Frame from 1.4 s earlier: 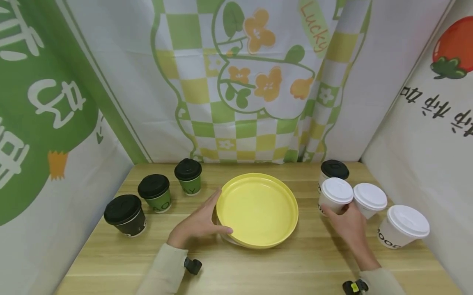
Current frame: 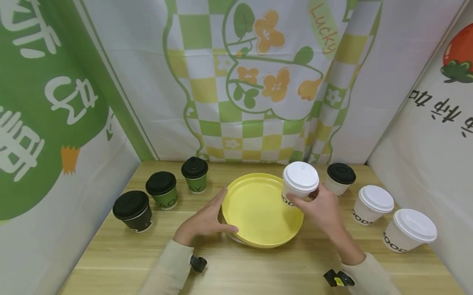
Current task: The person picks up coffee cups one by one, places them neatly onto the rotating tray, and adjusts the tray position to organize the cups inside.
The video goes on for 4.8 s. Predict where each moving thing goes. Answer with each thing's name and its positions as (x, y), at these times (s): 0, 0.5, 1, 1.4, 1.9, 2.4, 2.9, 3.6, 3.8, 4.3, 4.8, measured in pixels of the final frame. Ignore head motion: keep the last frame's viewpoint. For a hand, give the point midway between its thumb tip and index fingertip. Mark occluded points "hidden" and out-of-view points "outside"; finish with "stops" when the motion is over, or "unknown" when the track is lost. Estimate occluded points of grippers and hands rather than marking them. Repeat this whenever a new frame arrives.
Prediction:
white cup with white lid: (299, 184) (258, 188) (239, 200) stops
white cup with black lid: (339, 179) (339, 179) (339, 179) (339, 179) (339, 179) (339, 179) (339, 179) (336, 177) (331, 174) (309, 175) (277, 200)
right hand: (288, 187) (249, 192) (230, 202) (230, 205) (237, 208) (292, 191) (323, 191) (326, 184) (320, 180) (299, 181) (268, 208)

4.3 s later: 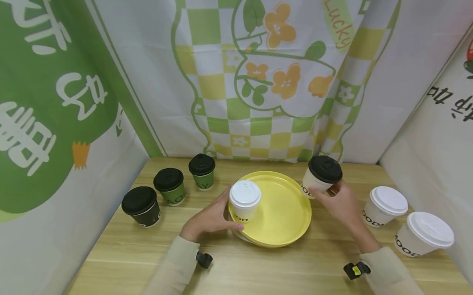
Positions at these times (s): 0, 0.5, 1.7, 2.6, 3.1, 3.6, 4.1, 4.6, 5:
white cup with white lid: (245, 201) (245, 201) (245, 201) (248, 179) (249, 179) (254, 175) (256, 174) (269, 175) (275, 174)
white cup with black lid: (321, 177) (287, 203) (271, 219) (249, 209) (249, 209) (245, 203) (244, 200) (245, 188) (248, 180)
white cup with white lid: (384, 206) (384, 206) (384, 206) (384, 206) (385, 206) (385, 205) (369, 195) (315, 187) (264, 205)
left hand: (234, 201) (234, 202) (233, 200) (221, 202) (225, 202) (226, 202) (235, 202) (228, 200) (231, 206)
right hand: (307, 181) (275, 207) (263, 222) (360, 218) (373, 209) (376, 204) (358, 193) (302, 186) (255, 205)

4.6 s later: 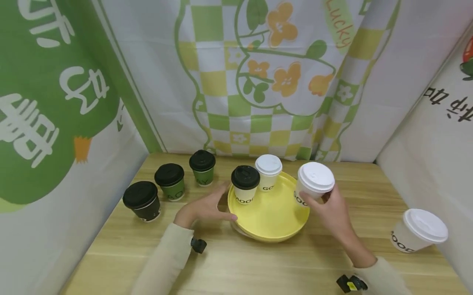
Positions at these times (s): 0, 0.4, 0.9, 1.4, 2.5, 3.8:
white cup with black lid: (245, 184) (248, 176) stops
white cup with white lid: (313, 184) (264, 201) (249, 202) stops
right hand: (301, 182) (255, 201) (240, 201) (239, 203) (349, 189) (403, 225)

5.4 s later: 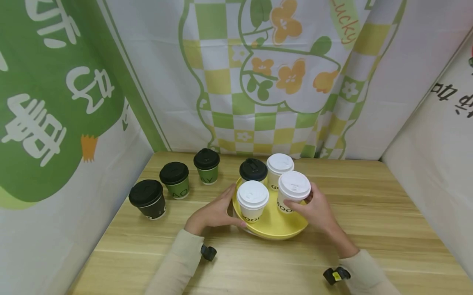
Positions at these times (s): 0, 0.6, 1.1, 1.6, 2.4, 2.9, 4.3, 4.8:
white cup with white lid: (279, 170) (279, 170) (279, 170) (279, 170) (292, 175) (295, 178) (300, 193) (300, 196)
white cup with black lid: (253, 172) (253, 172) (253, 172) (253, 172) (263, 166) (268, 164) (286, 168) (287, 169)
white cup with white lid: (253, 201) (253, 201) (253, 201) (253, 201) (244, 187) (246, 183) (259, 168) (261, 165)
white cup with white lid: (293, 192) (280, 194) (277, 194) (277, 194) (273, 194) (272, 193) (268, 191) (268, 189)
black cup with black lid: (148, 199) (148, 199) (148, 199) (148, 199) (148, 199) (148, 199) (148, 200) (167, 189)
right hand: (285, 190) (273, 193) (269, 193) (275, 195) (303, 177) (301, 192) (299, 183) (302, 184)

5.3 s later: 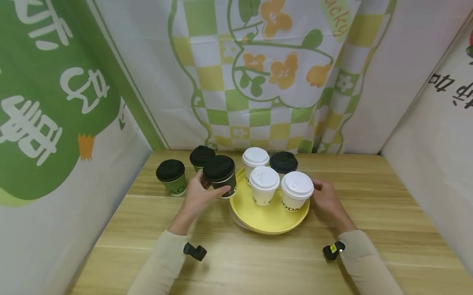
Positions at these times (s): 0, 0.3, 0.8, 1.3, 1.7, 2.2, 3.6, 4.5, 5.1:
white cup with white lid: (296, 191) (296, 191) (296, 191) (296, 191) (296, 191) (293, 198) (286, 205) stops
white cup with black lid: (283, 165) (283, 165) (283, 165) (283, 165) (283, 165) (290, 169) (295, 178) stops
white cup with white lid: (255, 162) (255, 162) (255, 162) (255, 162) (255, 162) (264, 159) (276, 160) stops
black cup with black lid: (220, 176) (230, 175) (236, 179) (237, 179) (237, 179) (242, 172) (249, 162) stops
green cup with black lid: (172, 178) (172, 178) (172, 178) (172, 178) (172, 178) (172, 178) (190, 173) (232, 176) (236, 181)
left hand: (217, 177) (227, 175) (232, 179) (234, 179) (228, 182) (179, 196) (189, 174) (227, 177) (232, 181)

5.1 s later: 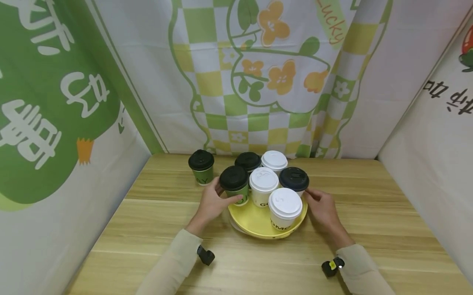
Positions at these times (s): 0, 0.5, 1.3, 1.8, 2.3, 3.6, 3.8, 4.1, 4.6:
white cup with white lid: (285, 209) (285, 209) (285, 209) (285, 209) (285, 209) (276, 210) stops
white cup with black lid: (293, 182) (293, 182) (293, 182) (293, 182) (293, 182) (296, 191) stops
white cup with white lid: (274, 164) (274, 164) (274, 164) (274, 164) (274, 164) (284, 167) stops
black cup with black lid: (248, 166) (248, 166) (248, 166) (248, 166) (248, 166) (257, 161) stops
green cup with black lid: (235, 185) (235, 187) (236, 187) (236, 187) (236, 187) (239, 179) (240, 178) (238, 174) (238, 174)
green cup with black lid: (202, 167) (202, 167) (202, 167) (202, 167) (202, 167) (204, 187) (215, 191) (231, 195) (242, 202)
left hand: (230, 185) (231, 186) (211, 192) (191, 178) (198, 168) (202, 188) (212, 191) (228, 194) (240, 200)

